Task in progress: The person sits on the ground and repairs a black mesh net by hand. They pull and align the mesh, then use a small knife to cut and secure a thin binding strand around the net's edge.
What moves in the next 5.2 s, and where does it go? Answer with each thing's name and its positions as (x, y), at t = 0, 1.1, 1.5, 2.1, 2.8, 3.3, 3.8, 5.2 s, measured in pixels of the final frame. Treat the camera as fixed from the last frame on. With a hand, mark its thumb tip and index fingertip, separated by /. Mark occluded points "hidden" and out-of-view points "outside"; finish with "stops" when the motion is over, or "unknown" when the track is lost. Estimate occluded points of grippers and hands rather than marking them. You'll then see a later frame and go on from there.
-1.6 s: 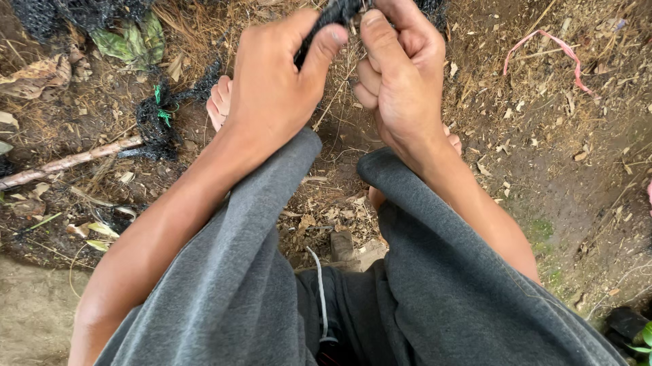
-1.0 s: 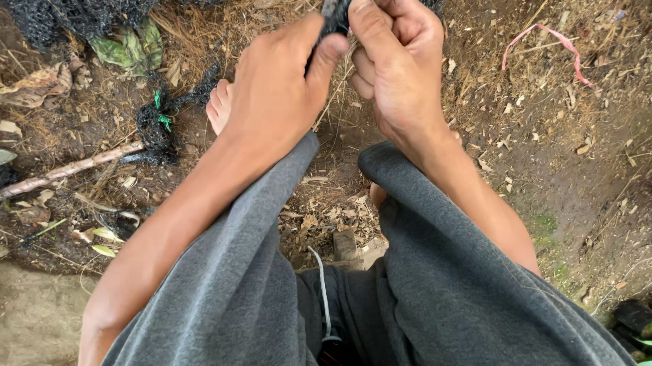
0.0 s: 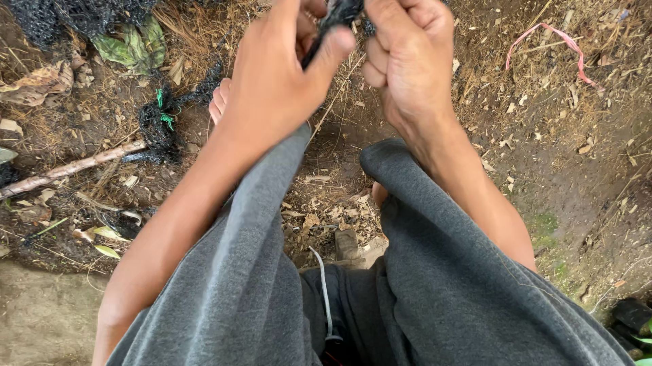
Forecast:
rolled black mesh net: (340, 14) (338, 25) (340, 12) (351, 19) (344, 19) (314, 6) (338, 19) (351, 6)
thin binding strand: hidden (352, 36) hidden hidden hidden outside (357, 4) outside
left hand: (355, 34)/(321, 6) (316, 49)/(331, 33) (332, 41)/(316, 44) (335, 48)/(318, 46) (319, 40)/(321, 46) (315, 27)/(304, 34) (312, 18)/(323, 81) (328, 32)/(328, 73)
right hand: outside/(377, 19) outside/(363, 11) outside/(365, 6) outside/(386, 31) outside/(388, 31) (353, 14)/outside (357, 5)/outside outside

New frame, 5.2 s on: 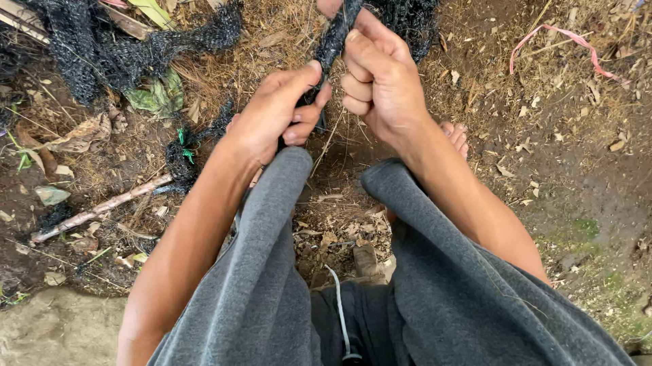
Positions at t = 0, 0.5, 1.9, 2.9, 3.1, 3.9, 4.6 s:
rolled black mesh net: (332, 43) (335, 34) (357, 26) (373, 14) (352, 22) (322, 39) (323, 30)
thin binding strand: (347, 28) (347, 26) hidden (373, 18) (360, 15) (331, 34) (331, 33)
left hand: (315, 67)/(320, 103) (321, 68)/(327, 88) (318, 81)/(321, 104) (344, 69)/(339, 84) (337, 57)/(324, 71) (325, 67)/(319, 80) (312, 58)/(323, 92)
right hand: (353, 33)/(332, 6) (352, 34)/(331, 13) (368, 2)/outside (382, 30)/outside (368, 26)/outside (343, 38)/(331, 1) (340, 40)/outside

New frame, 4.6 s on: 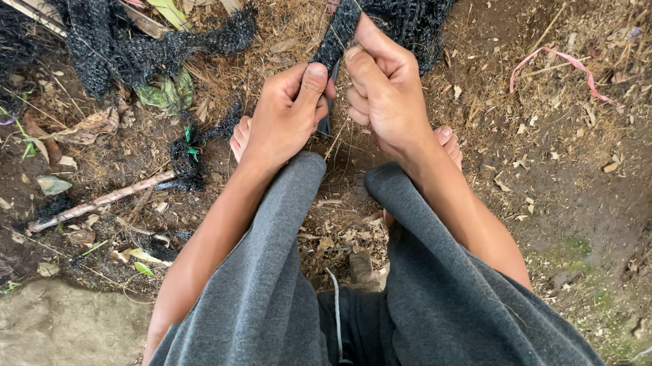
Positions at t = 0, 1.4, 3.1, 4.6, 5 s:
rolled black mesh net: (335, 41) (366, 131) (386, 54) (317, 38) (330, 67)
thin binding strand: (342, 44) hidden hidden (328, 26) (334, 33)
right hand: (350, 51)/(340, 12) (366, 101)/(368, 101) (400, 43)/(399, 37) (328, 40)/(317, 7) (350, 38)/(336, 21)

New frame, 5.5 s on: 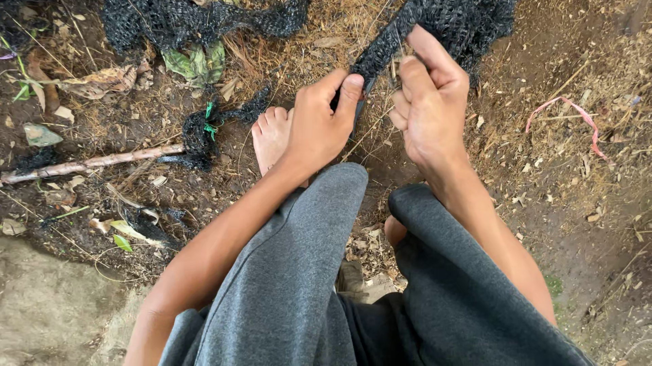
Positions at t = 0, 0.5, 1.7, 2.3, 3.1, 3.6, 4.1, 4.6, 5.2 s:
rolled black mesh net: (382, 49) (376, 47) (355, 34) (357, 43) (356, 46) (360, 46) (365, 51) (381, 76) (385, 55)
thin binding strand: (400, 49) (390, 43) (362, 58) (367, 66) (365, 72) (363, 73) (364, 78) (370, 72) (377, 66)
left hand: (365, 70)/(351, 93) (361, 60)/(364, 97) (349, 32)/(338, 40) (353, 32)/(351, 42) (358, 29)/(349, 39) (369, 34)/(352, 44) (359, 32)/(351, 54) (376, 69)/(380, 88) (378, 59)/(377, 50)
right hand: (407, 59)/(410, 25) (394, 53)/(388, 18) (372, 68)/(356, 71) (373, 74)/(366, 64) (371, 78)/(361, 74) (370, 85)/(362, 82) (369, 82)/(367, 86) (373, 85)/(371, 70) (388, 65)/(383, 58)

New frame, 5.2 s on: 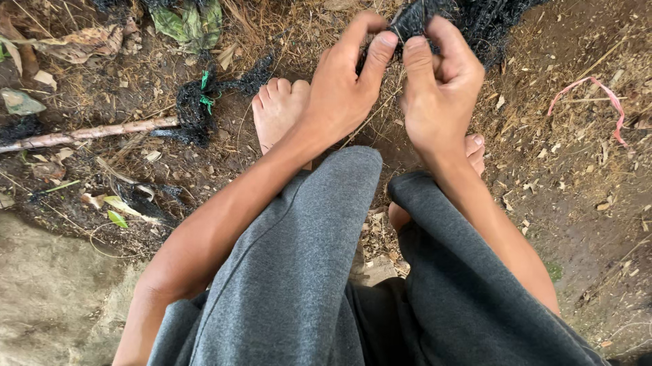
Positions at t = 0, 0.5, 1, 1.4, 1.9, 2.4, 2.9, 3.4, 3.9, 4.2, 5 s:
rolled black mesh net: (410, 20) (397, 21) (391, 15) (393, 20) (383, 34) (394, 25) (404, 24) (411, 28) (418, 48) (418, 34) (381, 30)
thin binding strand: (398, 35) (400, 35) (401, 35) (402, 35) (400, 40) (406, 40) (407, 34) hidden hidden hidden (376, 39)
left hand: (403, 25)/(402, 14) (399, 8)/(395, 24) (396, 4)/(394, 20) outside/(387, 26) (408, 50)/(399, 19) (424, 19)/(406, 4) (431, 13)/(433, 33) (422, 13)/(408, 58) (416, 40)/(414, 68) (410, 40)/(408, 26) outside/(379, 2)
right hand: (412, 33)/(406, 24) (396, 42)/(388, 21) (395, 34)/(397, 27) (395, 32)/(408, 20) (415, 43)/(404, 22) (421, 45)/(408, 38) (417, 35)/(423, 28) (413, 42)/(414, 16) (409, 59)/(405, 48) (411, 45)/(404, 31) (383, 47)/(387, 5)

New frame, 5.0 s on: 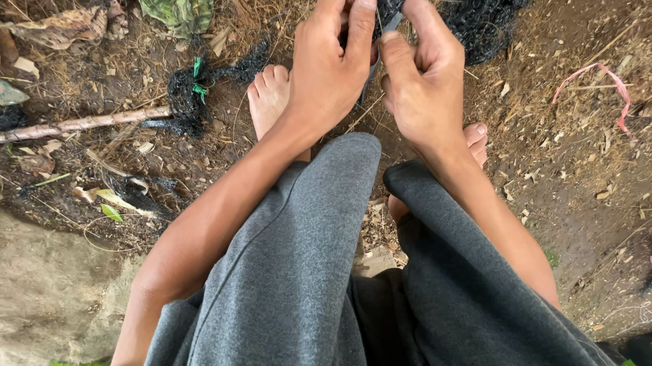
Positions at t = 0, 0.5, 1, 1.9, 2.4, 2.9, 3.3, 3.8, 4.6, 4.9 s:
rolled black mesh net: (386, 12) (399, 16) (391, 17) (376, 27) (404, 16) (387, 13) (377, 8) (384, 33) (394, 19) (395, 33)
thin binding strand: (380, 22) (389, 19) (399, 15) (391, 22) (396, 15) (401, 9) (390, 9) (388, 35) (404, 24) (410, 20)
left hand: outside outside (408, 20)/(388, 24) outside/(393, 49) (419, 9)/(400, 37) outside/(386, 37) outside/(384, 19) outside/(380, 72) outside/(402, 48) outside/(402, 73)
right hand: (388, 32)/outside (397, 29)/outside (409, 15)/outside (401, 23)/outside (421, 9)/outside (409, 11)/outside (397, 19)/outside (396, 29)/(387, 10) (415, 15)/(404, 3) (426, 22)/(409, 15)

